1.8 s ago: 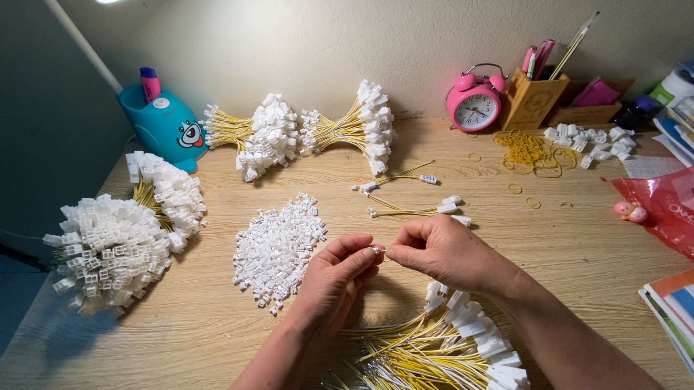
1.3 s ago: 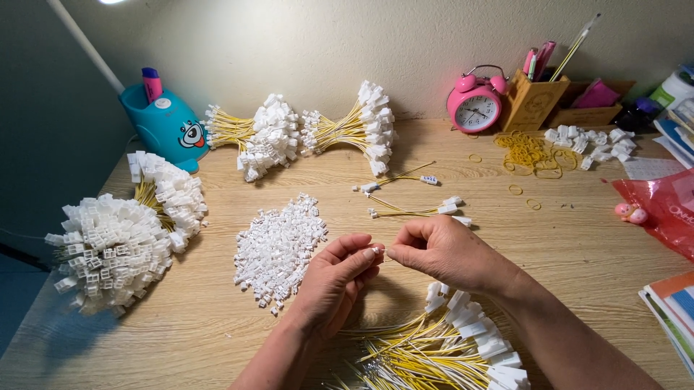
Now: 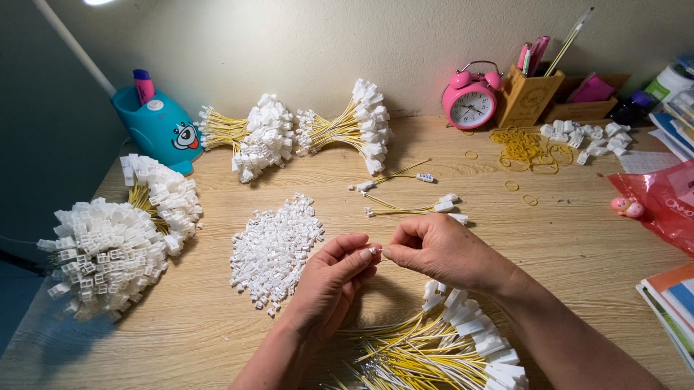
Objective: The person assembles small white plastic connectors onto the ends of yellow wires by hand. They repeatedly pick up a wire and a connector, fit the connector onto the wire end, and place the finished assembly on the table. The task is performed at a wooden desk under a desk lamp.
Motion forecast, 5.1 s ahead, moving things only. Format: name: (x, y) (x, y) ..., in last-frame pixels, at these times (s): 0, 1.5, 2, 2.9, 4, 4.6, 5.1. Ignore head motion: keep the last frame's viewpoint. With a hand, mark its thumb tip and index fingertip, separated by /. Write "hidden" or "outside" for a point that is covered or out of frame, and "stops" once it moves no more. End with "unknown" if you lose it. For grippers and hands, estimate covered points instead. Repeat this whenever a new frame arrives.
right hand: (381, 250)/(399, 262) (379, 255)/(393, 268) (377, 264)/(373, 265) (383, 245)/(390, 249) stops

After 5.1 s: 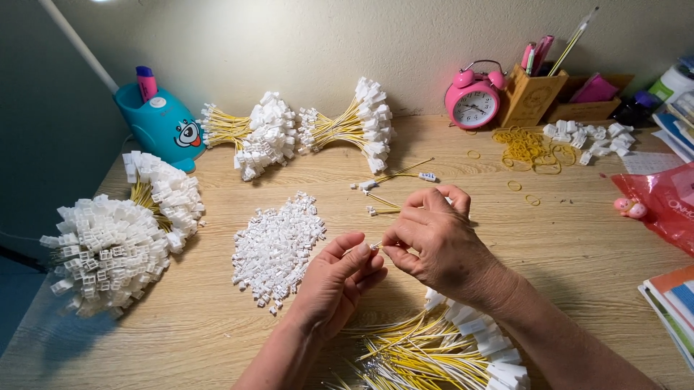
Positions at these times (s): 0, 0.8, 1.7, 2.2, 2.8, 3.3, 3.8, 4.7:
yellow and white wire pair with white plug: (383, 246) (379, 249) (384, 242) (420, 217) stops
yellow and white wire pair with white plug: hidden hidden hidden (402, 320) (385, 293) (404, 264) (399, 263) (381, 269)
left hand: (367, 249)/(359, 240) (368, 251)/(360, 242) (366, 245)/(358, 233) (365, 248)/(363, 232) (371, 247)/(380, 238) (381, 275)/(383, 277) (360, 263)/(363, 254) (378, 268)/(375, 249)
right hand: (388, 240)/(394, 252) (378, 245)/(390, 253) (383, 241)/(388, 243) (424, 315)/(425, 298) (431, 277)/(433, 275) (444, 260)/(446, 257) (442, 265)/(443, 265) (383, 270)/(392, 282)

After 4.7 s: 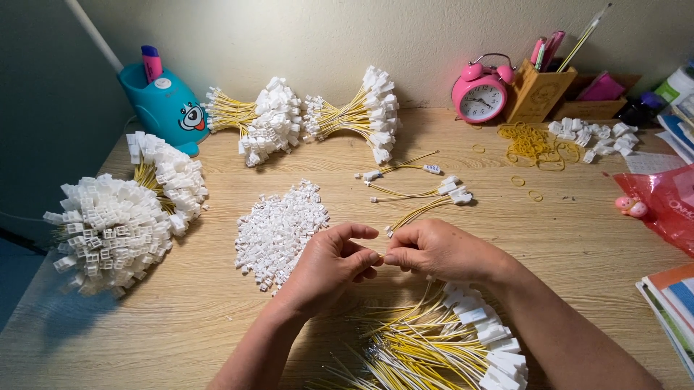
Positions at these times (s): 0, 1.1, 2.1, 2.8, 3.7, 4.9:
left hand: (381, 256)/(377, 237) (369, 247)/(368, 246) (322, 224)/(322, 226) (322, 219)/(322, 215) (350, 238)/(351, 223) (363, 238)/(367, 241)
right hand: (385, 258)/(394, 270) (381, 254)/(388, 263) (384, 256)/(390, 264) (384, 255)/(390, 263) (385, 254)/(388, 259) (382, 245)/(393, 253)

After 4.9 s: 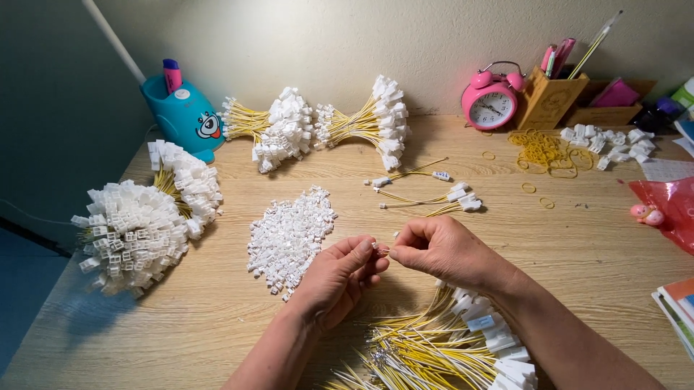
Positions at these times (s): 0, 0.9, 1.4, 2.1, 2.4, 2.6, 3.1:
left hand: (371, 243)/(375, 246) (376, 250)/(374, 242) (376, 249)/(371, 241) (376, 248)/(377, 241) (378, 250)/(375, 240) (379, 250)/(376, 241) (370, 244)/(366, 235)
right hand: (389, 251)/(400, 259) (390, 248)/(401, 257) (391, 242)/(397, 250) (394, 243)/(399, 251) (393, 245)/(401, 254) (390, 246)/(402, 256) (386, 249)/(389, 247)

